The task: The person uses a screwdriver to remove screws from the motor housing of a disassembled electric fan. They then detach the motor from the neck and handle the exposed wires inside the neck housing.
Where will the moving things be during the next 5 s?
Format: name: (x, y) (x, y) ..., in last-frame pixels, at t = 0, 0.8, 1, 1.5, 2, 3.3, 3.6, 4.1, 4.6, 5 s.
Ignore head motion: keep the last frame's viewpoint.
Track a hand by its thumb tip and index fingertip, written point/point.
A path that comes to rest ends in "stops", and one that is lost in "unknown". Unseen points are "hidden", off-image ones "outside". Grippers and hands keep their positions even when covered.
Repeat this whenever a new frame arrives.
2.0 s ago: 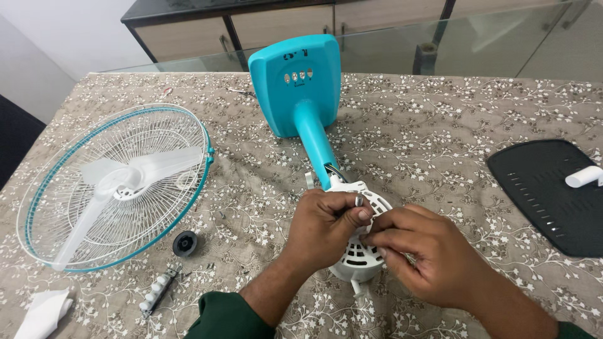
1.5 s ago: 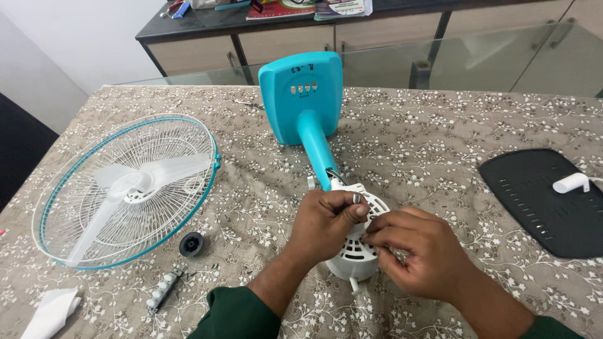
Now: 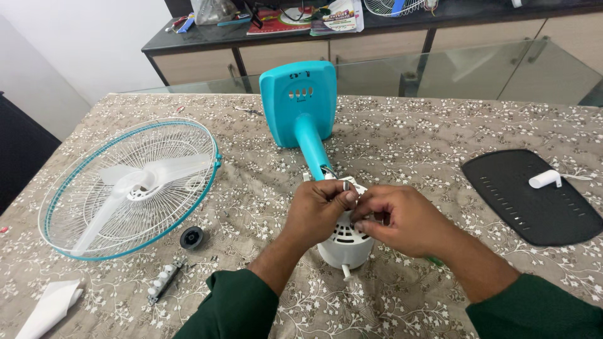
green-handled screwdriver: (434, 260) hidden hidden hidden hidden (380, 190) (367, 193) (359, 197) (355, 197) (351, 199)
right hand: (362, 229)/(355, 219) (361, 228)/(359, 220) (362, 231)/(360, 223) (365, 233)/(364, 227) (387, 223)/(376, 211) (380, 201)/(387, 158) (367, 203)/(373, 172) (367, 202)/(365, 181) (357, 201)/(356, 187) (351, 202)/(349, 188)

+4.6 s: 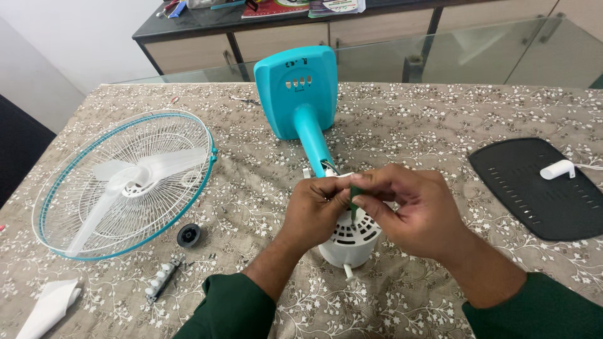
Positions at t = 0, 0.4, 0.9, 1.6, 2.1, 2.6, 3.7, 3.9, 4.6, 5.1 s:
green-handled screwdriver: (354, 200) (350, 201) (352, 203) (356, 203) (357, 199) (358, 196) (360, 209) (372, 203) (377, 189) (373, 182)
left hand: (353, 193)/(362, 186) (350, 191)/(361, 187) (352, 190)/(363, 186) (355, 196)/(360, 194) (355, 192)/(365, 189) (356, 192)/(363, 193) (353, 193)/(358, 200) (355, 198)/(355, 200) (353, 188)/(356, 183) (358, 186)/(355, 180)
right hand: (357, 204)/(355, 188) (350, 205)/(348, 189) (355, 209)/(350, 189) (358, 208)/(361, 192) (358, 204)/(361, 192) (358, 205)/(365, 187) (348, 210)/(370, 207) (363, 211)/(380, 192) (370, 194)/(390, 171) (367, 187)/(382, 162)

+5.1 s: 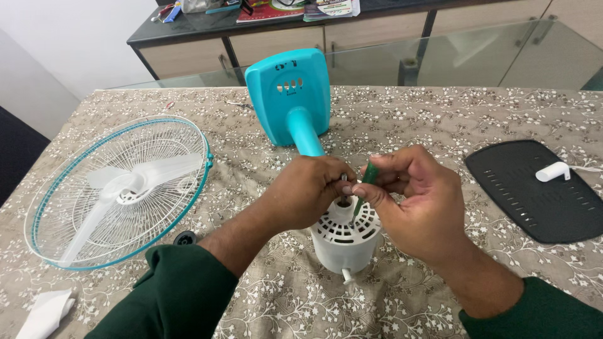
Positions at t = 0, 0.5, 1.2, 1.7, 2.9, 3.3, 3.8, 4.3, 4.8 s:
teal fan stand with white motor housing: (307, 144) (305, 144) (310, 151) (287, 157) (421, 159) (423, 163) (412, 162) (435, 135) (428, 157)
green-handled screwdriver: (366, 186) (359, 190) (359, 204) (360, 201) (388, 207) (389, 214) (400, 230) (388, 175) (338, 173)
left hand: (351, 189)/(349, 184) (351, 190)/(339, 193) (351, 202)/(354, 200) (306, 214)/(305, 221) (305, 174)/(314, 182) (313, 184)/(313, 175) (315, 191)/(316, 189) (323, 176)/(323, 187) (323, 177)/(326, 180)
right hand: (360, 190)/(374, 165) (361, 189)/(368, 176) (349, 214)/(368, 198) (346, 165)/(337, 175) (392, 167)/(386, 178) (394, 171)/(386, 186) (407, 190)/(399, 198) (391, 168)/(403, 144) (326, 180)/(338, 146)

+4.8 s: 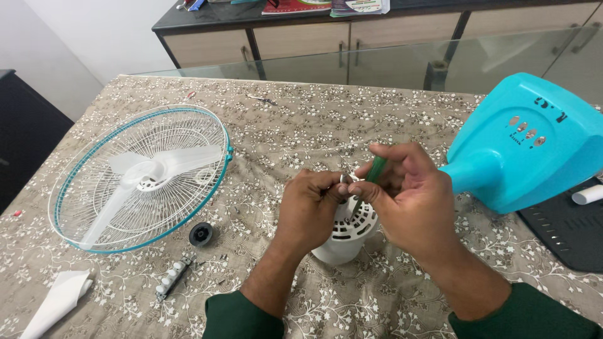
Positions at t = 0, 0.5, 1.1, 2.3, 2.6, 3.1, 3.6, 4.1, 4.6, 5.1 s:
teal fan stand with white motor housing: (468, 173) (467, 176) (465, 174) (456, 177) (451, 178) (447, 181) (448, 176) (451, 178) (459, 175) (451, 176)
green-handled screwdriver: (368, 182) (370, 183) (373, 182) (365, 193) (360, 194) (334, 304) (332, 277) (354, 267) (405, 182) (391, 191)
right hand: (356, 188)/(372, 153) (357, 187)/(377, 153) (359, 185)/(383, 152) (354, 195)/(368, 172) (355, 199)/(359, 171) (343, 233)/(339, 235) (314, 297)/(322, 255) (350, 283)/(360, 248) (420, 154)/(399, 187) (428, 166)/(382, 194)

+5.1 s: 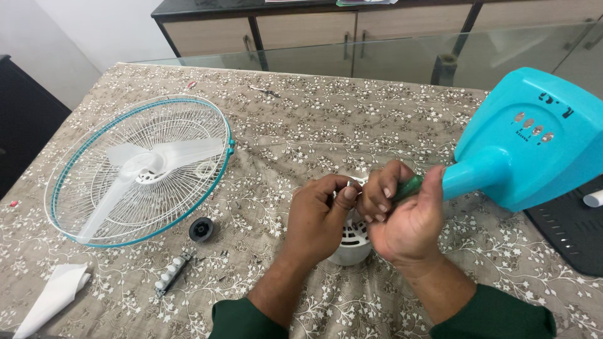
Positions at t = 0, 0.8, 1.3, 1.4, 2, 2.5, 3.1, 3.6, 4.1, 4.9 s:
green-handled screwdriver: (402, 191) (380, 194) (373, 191) (373, 194) (358, 199) (361, 199) (367, 199) (361, 202) (408, 198) (403, 199)
left hand: (356, 187)/(357, 187) (386, 205)/(404, 188) (384, 204)/(387, 182) (383, 209)/(389, 182) (386, 218)/(353, 197) (373, 216)/(359, 195) (364, 212)/(371, 189) (375, 219)/(368, 196) (352, 196)/(352, 167) (356, 201)/(357, 197)
right hand: (443, 166)/(393, 194) (369, 209)/(356, 186) (367, 211)/(352, 189) (367, 211)/(353, 190) (360, 216)/(352, 209) (363, 217)/(353, 200) (361, 219)/(351, 210) (357, 220)/(346, 211) (398, 210)/(393, 199) (388, 212)/(399, 186)

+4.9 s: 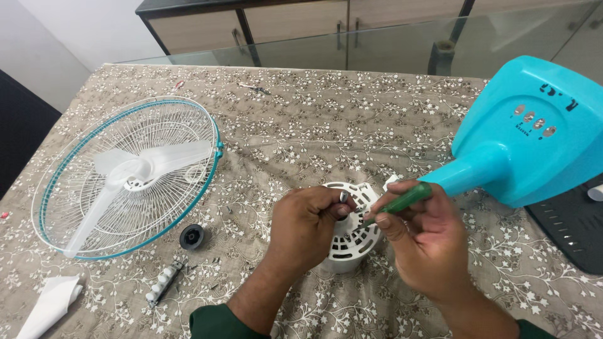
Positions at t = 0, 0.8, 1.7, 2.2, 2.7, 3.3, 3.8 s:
teal fan stand with white motor housing: (457, 175) (456, 177) (466, 175) (468, 179) stops
green-handled screwdriver: (397, 204) (364, 212) (356, 210) (348, 212) (361, 207) (353, 205) (372, 211)
left hand: (347, 206)/(348, 202) (345, 203)/(350, 197) (343, 204)/(347, 194) (342, 204)/(343, 203) (343, 203)/(351, 195) (343, 203)/(354, 192) (333, 188)/(343, 168)
right hand: (380, 219)/(392, 190) (352, 230)/(363, 185) (343, 227)/(353, 193) (342, 225)/(350, 208) (345, 206)/(365, 196) (344, 212)/(358, 198) (353, 223)/(368, 203)

